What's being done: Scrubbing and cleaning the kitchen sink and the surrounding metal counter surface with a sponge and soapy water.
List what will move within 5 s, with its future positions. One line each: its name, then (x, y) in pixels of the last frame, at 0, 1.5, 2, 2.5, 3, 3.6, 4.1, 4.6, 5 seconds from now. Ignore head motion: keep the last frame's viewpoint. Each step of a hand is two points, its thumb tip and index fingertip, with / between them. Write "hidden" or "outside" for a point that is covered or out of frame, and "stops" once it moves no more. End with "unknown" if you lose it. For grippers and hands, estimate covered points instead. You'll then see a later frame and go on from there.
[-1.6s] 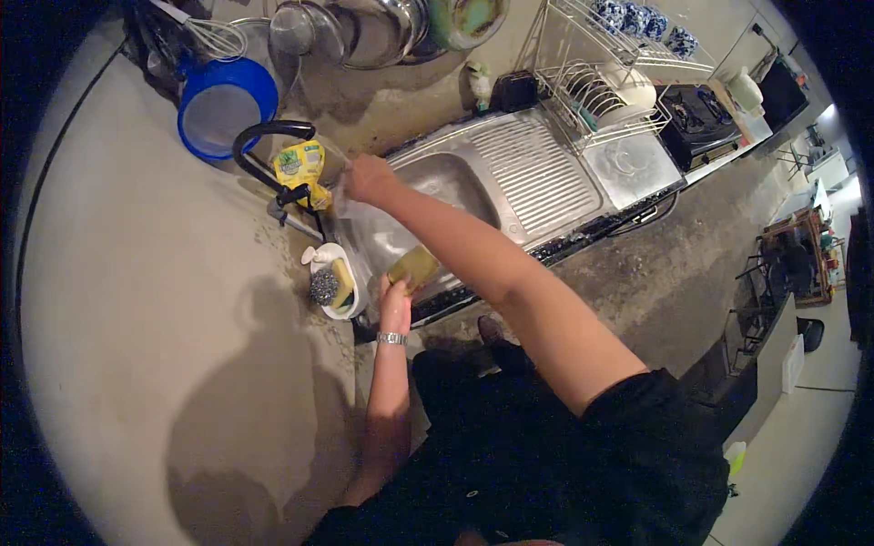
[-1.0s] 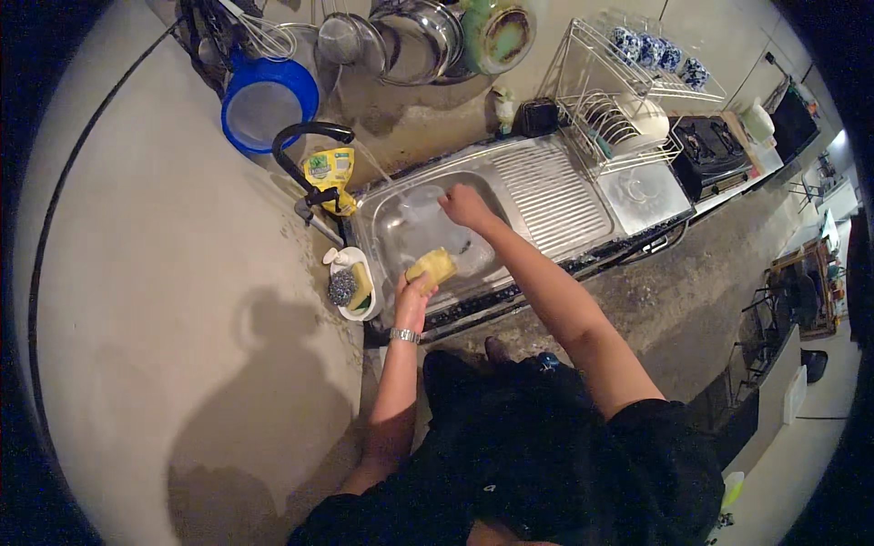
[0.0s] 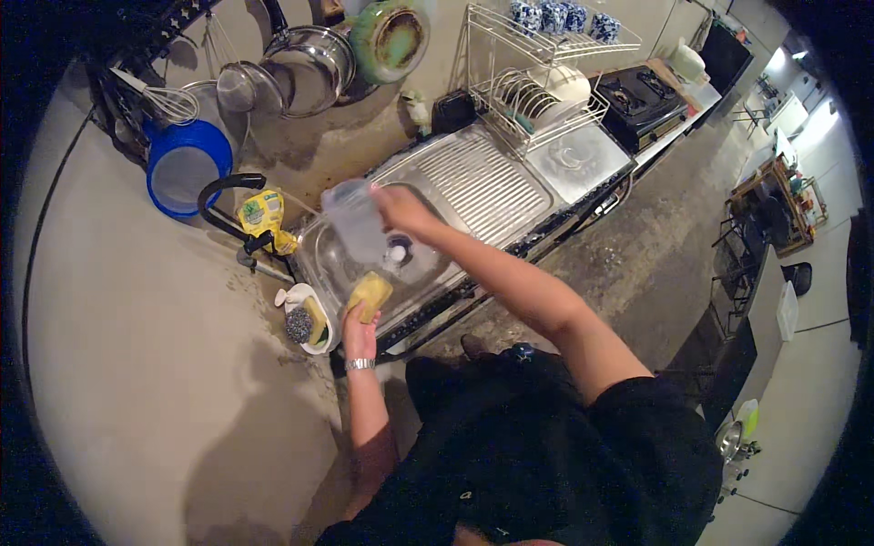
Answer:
translucent plastic measuring jug: (355, 220) (349, 226) (315, 219) (360, 243) (383, 222) (426, 212) (426, 220) (414, 218) (391, 236)
yellow sponge: (369, 295) (380, 298) (383, 296) (383, 299) (358, 302) (355, 259) (354, 226) hidden hidden
left hand: (362, 301)/(361, 294) (370, 306)/(371, 299) (376, 303)/(375, 298) (376, 306)/(377, 299) (355, 307)/(355, 297) (327, 196)/(345, 211) (325, 221)/(345, 219) (335, 236)/(336, 233) (325, 220)/(335, 230)
right hand: (371, 190)/(381, 210) (350, 217)/(370, 206) (315, 209)/(332, 203) (357, 215)/(370, 216) (359, 223)/(372, 215) (436, 201)/(452, 213) (433, 226)/(449, 225) (420, 229)/(433, 222) (407, 240)/(420, 234)

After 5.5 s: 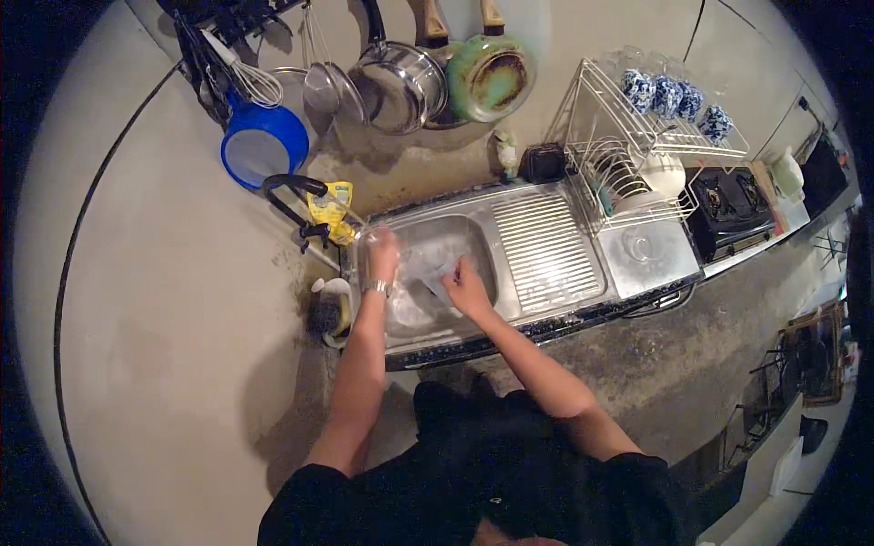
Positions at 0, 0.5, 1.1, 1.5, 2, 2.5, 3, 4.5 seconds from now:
translucent plastic measuring jug: (437, 270) (441, 264) (423, 266) (399, 260) (444, 251) (467, 185) (476, 219) (695, 222)
yellow sponge: hidden (439, 260) (418, 261) (424, 254) (432, 245) (388, 305) (389, 293) hidden
left hand: (372, 240)/(372, 248) (418, 241)/(420, 237) (375, 229)/(373, 250) (398, 256)/(397, 253) (422, 263)/(422, 259) (372, 304)/(371, 301) (389, 296)/(381, 285) (460, 454)/(468, 452)
right hand: (426, 277)/(439, 271) (450, 270)/(467, 266) (431, 248)/(441, 251) (393, 260)/(404, 252) (440, 252)/(449, 240) (430, 242)/(430, 236) (448, 255)/(452, 240) (644, 319)/(639, 320)

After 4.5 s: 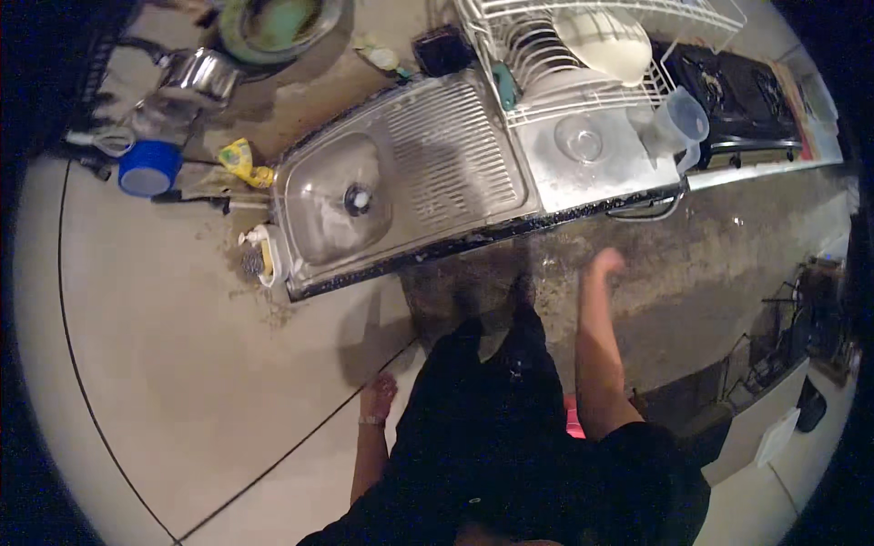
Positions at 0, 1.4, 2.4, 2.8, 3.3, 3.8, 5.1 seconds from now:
small clear plastic container: (580, 139) (580, 139) (528, 210) (458, 267) (373, 303) (337, 345) (307, 348)
beige wiping cloth: hidden (538, 346) (628, 143) (581, 144) (482, 198) (344, 261) (293, 284)
left hand: (370, 378)/(379, 376) (521, 356)/(515, 344) (516, 199)/(515, 196) (445, 268)/(448, 264) (353, 301)/(355, 297) (316, 347)/(317, 342) (291, 348)/(294, 347)
right hand: (598, 237)/(591, 237) (550, 350)/(571, 341) (614, 151)/(624, 126) (564, 137)/(569, 114) (465, 207)/(472, 183) (327, 258)/(341, 245) (308, 297)/(292, 285)

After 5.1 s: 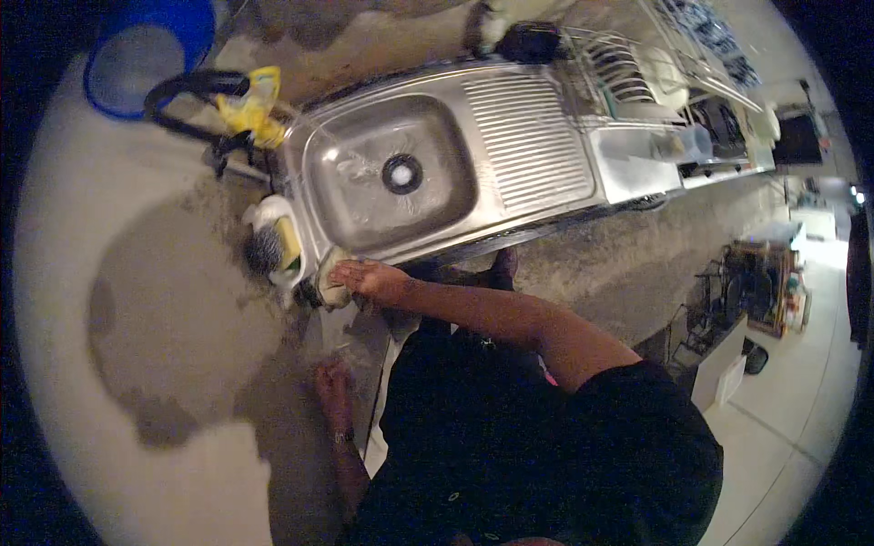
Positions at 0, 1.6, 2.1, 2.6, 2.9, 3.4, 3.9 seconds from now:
small clear plastic container: (350, 366) (378, 310) (365, 321) (387, 349) (406, 336) (413, 338) (406, 372)
beige wiping cloth: (335, 277) (448, 168) (556, 96) (478, 128) (489, 92) (555, 79) (411, 79)
left hand: (337, 369)/(339, 368) (372, 316)/(373, 318) (367, 332)/(365, 339) (381, 370)/(388, 368) (395, 351)/(403, 353) (406, 358)/(410, 355) (403, 386)/(408, 384)
right hand: (358, 293)/(334, 278) (469, 161)/(462, 169) (545, 116)/(548, 87) (482, 120)/(476, 106) (499, 81)/(496, 90) (549, 80)/(551, 66) (402, 92)/(401, 72)

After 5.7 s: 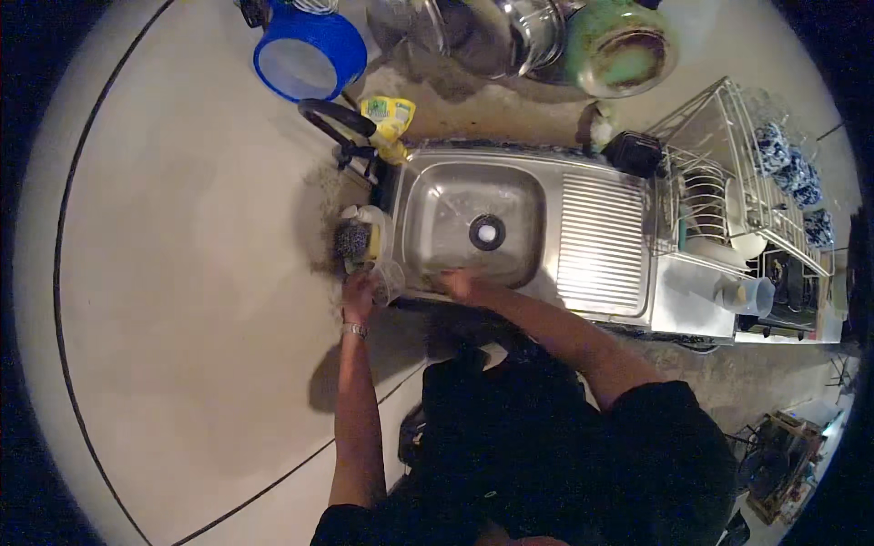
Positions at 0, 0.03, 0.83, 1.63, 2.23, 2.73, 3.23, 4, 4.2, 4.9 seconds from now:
small clear plastic container: (384, 281) (403, 272) (455, 177) (485, 229) (634, 196) (650, 199) stops
beige wiping cloth: (437, 281) (462, 279) (569, 256) (572, 267) (622, 303) (468, 199) (446, 185) (478, 183) (441, 208) (522, 226)
left hand: (376, 277)/(375, 270) (381, 277)/(378, 270) (443, 181)/(440, 162) (488, 237)/(489, 211) (633, 196)/(623, 199) (461, 204)/(471, 196) (441, 180)/(454, 174) (482, 248)/(487, 248) (444, 264)/(446, 268) (489, 195)/(502, 193)
right hand: (440, 283)/(432, 275) (452, 286)/(444, 278) (581, 240)/(565, 233) (578, 274)/(568, 259) (635, 295)/(622, 288) (460, 211)/(465, 189) (429, 181)/(449, 173) (483, 181)/(483, 182) (449, 209)/(453, 209) (526, 222)/(528, 210)

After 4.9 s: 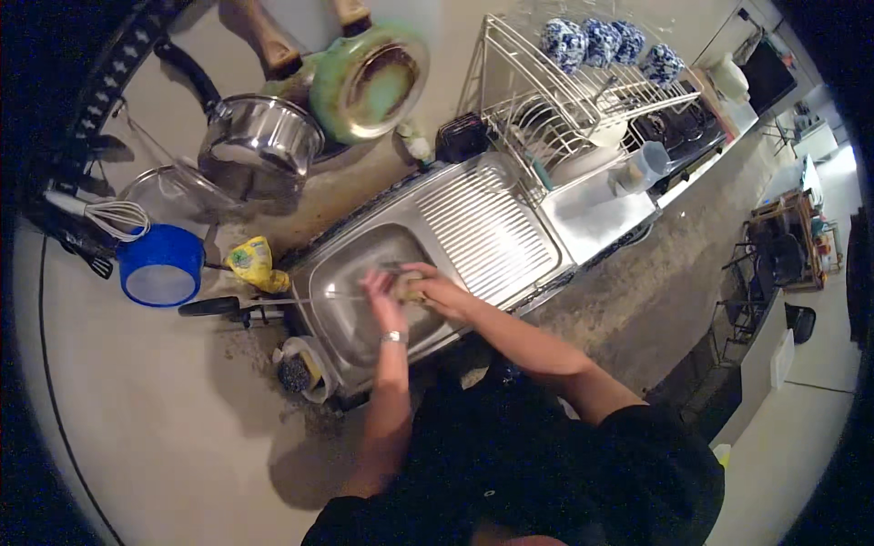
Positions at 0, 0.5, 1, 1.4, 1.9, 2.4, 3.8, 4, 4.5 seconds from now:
beige wiping cloth: (407, 287) (299, 295) (285, 299) (350, 303) (309, 263) (461, 298) (451, 310) (396, 340) (348, 388)
left hand: (366, 280)/(376, 269) (252, 330)/(255, 325) (262, 310)/(273, 321) (286, 311)/(293, 309) (369, 346)/(376, 349) (446, 300)/(443, 293) (428, 424)/(429, 422) (419, 436)/(420, 434) (327, 414)/(331, 408)
right hand: (405, 285)/(401, 271) (297, 295)/(292, 289) (275, 300)/(288, 294) (334, 298)/(339, 301) (319, 255)/(317, 269) (456, 287)/(451, 285) (449, 329)/(444, 307) (393, 358)/(391, 337) (362, 406)/(351, 388)

